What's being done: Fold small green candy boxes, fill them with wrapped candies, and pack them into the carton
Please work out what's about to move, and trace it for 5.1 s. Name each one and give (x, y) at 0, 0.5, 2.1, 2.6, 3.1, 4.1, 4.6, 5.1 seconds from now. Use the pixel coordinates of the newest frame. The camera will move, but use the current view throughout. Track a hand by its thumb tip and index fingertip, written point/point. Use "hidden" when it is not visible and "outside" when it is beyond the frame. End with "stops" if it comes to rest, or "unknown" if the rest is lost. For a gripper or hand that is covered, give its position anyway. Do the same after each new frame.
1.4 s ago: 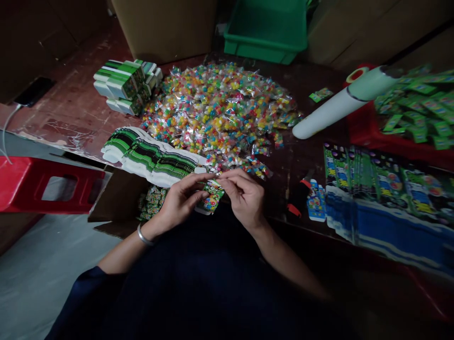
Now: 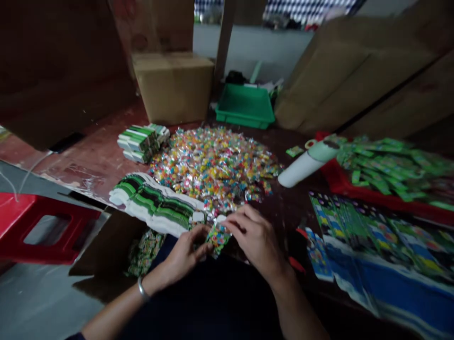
small green candy box: (218, 238) (213, 235) (198, 243) hidden hidden hidden hidden hidden
small green candy box: (198, 219) (198, 219) (198, 219) (199, 226) (200, 244) (208, 238) (206, 246) (206, 245)
left hand: (216, 242)/(215, 239) (215, 243)/(210, 233) (194, 242)/(197, 227) (177, 233)/(173, 237) (200, 239)/(207, 229) (211, 240)/(206, 217) (212, 242)/(203, 228) (211, 245)/(206, 225)
right hand: (223, 216)/(223, 222) (215, 219)/(217, 228) (214, 231)/(209, 226) (210, 246)/(200, 241) (202, 254)/(205, 223) (214, 231)/(215, 218) (216, 228)/(220, 225) (211, 224)/(217, 229)

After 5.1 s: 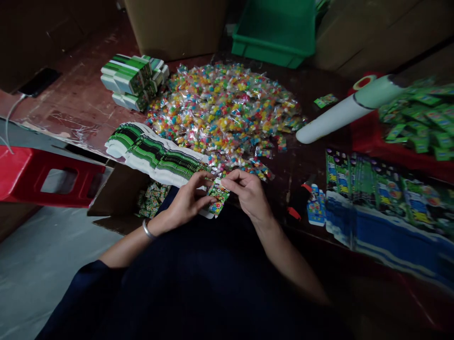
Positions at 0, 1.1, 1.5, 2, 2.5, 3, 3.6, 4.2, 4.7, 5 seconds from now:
small green candy box: (216, 198) (207, 184) (222, 192) (221, 190) (221, 193) (220, 194) (214, 192) (213, 195) hidden hidden
clear packet of colorful candies: hidden (241, 177) (236, 170) (224, 180) hidden hidden hidden hidden hidden hidden
left hand: (219, 198)/(214, 180) (209, 191)/(206, 183) (220, 196)/(220, 190) (218, 196)/(220, 190) (220, 198)/(220, 180) (223, 194)/(219, 183) (217, 192)/(209, 178) (216, 192)/(216, 180) (163, 194)/(170, 187) (175, 196)/(178, 191)
right hand: (220, 179)/(226, 185) (238, 178)/(234, 171) (238, 176)/(238, 172) (232, 178)/(228, 182) (227, 187)/(222, 190) (226, 186)/(226, 179) (218, 181)/(223, 183) (220, 185)/(219, 188) (213, 185)/(214, 176) (201, 193)/(200, 183)

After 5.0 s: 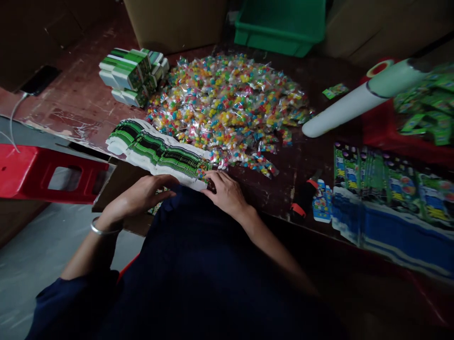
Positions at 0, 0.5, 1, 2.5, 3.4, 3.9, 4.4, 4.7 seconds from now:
small green candy box: (204, 171) (204, 169) (210, 174) (219, 192) (217, 198) (218, 182) (222, 182) (224, 184)
clear packet of colorful candies: hidden hidden hidden hidden hidden (263, 168) (252, 170) (235, 174)
left hand: (176, 192)/(179, 188) (185, 193)/(182, 194) (208, 170)/(214, 171) (223, 195)/(219, 178) (218, 196)/(221, 181) (216, 191)/(209, 171) (221, 188)/(221, 179) (219, 191)/(220, 184)
right hand: (202, 190)/(202, 180) (206, 186)/(204, 183) (215, 200)/(209, 195) (230, 179)/(231, 179) (224, 184)/(223, 188) (266, 172)/(267, 162) (260, 165)/(255, 158) (238, 164)/(239, 169)

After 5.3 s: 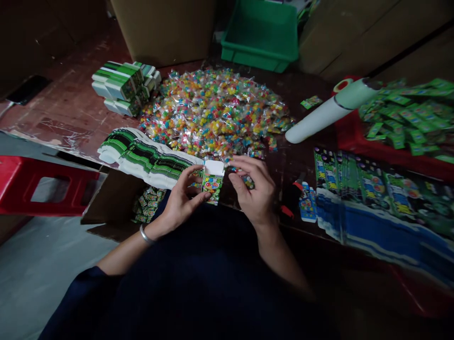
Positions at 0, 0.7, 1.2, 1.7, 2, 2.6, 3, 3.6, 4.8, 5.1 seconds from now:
small green candy box: (212, 185) (210, 194) (208, 200) hidden hidden hidden hidden hidden hidden hidden
small green candy box: (198, 176) (198, 176) (198, 176) (198, 176) (196, 178) (200, 195) (203, 192) (210, 192) (202, 203) (203, 200)
left hand: (212, 194)/(203, 169) (212, 198)/(202, 179) (210, 202)/(208, 184) unknown
right hand: (226, 176)/(224, 167) (211, 181)/(217, 180) (214, 180)/(218, 190) (192, 198)/(193, 183) (198, 193)/(195, 192) (199, 208)/(204, 177) (213, 195)/(220, 185) (215, 184)/(216, 172) (209, 191)/(209, 191) (246, 175)/(252, 171)

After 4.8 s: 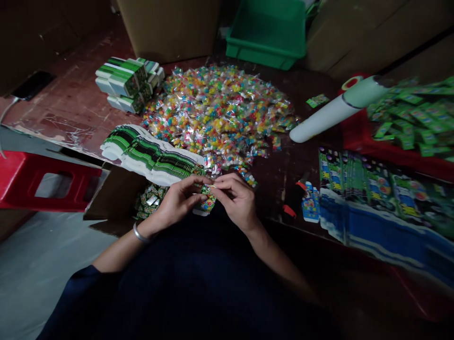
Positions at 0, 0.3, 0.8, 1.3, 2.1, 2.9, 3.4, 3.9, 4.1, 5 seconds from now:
small green candy box: (206, 200) (204, 197) (214, 186) (221, 187) (213, 191) hidden hidden hidden hidden hidden
small green candy box: hidden (200, 173) (200, 173) (200, 173) (200, 173) (200, 173) (200, 172) (200, 188) (202, 198) (211, 192)
left hand: (210, 198)/(209, 186) (206, 193)/(197, 181) (213, 197)/(210, 188) (221, 195)/(214, 185) (214, 195)/(206, 177) (152, 194)/(159, 185) (189, 177)/(188, 185) (200, 196)/(210, 180) (207, 205)/(214, 196) (213, 194)/(213, 181)
right hand: (212, 188)/(211, 189) (249, 174)/(255, 169) (258, 171)/(261, 173) (229, 175)/(226, 178) (215, 181)/(222, 181) (197, 196)/(197, 180) (210, 189)/(205, 192) (201, 205)/(205, 175) (205, 207)/(214, 197) (215, 186)/(215, 174)

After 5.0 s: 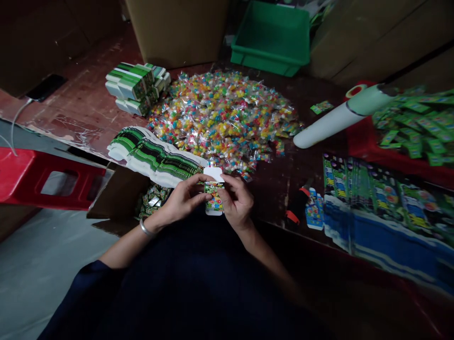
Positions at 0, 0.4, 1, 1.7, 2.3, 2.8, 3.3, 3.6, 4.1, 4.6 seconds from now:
small green candy box: (214, 195) (210, 199) (209, 198) (209, 205) (216, 187) (218, 188) (216, 197) (213, 194) (207, 199) hidden
clear packet of colorful candies: hidden hidden hidden (248, 177) (239, 180) hidden hidden hidden hidden hidden
left hand: (215, 197)/(216, 184) (213, 196)/(212, 186) (210, 196)/(204, 184) (208, 197)/(198, 189) (209, 197)/(212, 187) (218, 198)/(214, 174) (220, 200)/(210, 183) (215, 200)/(207, 179) (210, 200)/(210, 185) (165, 194)/(169, 182)
right hand: (217, 189)/(218, 177) (218, 186)/(219, 189) (214, 180)/(217, 184) (243, 179)/(246, 175) (250, 175)/(243, 175) (233, 179)/(229, 175) (222, 184)/(224, 182) (215, 181)/(221, 182) (217, 184)/(216, 191) (197, 197)/(196, 187)

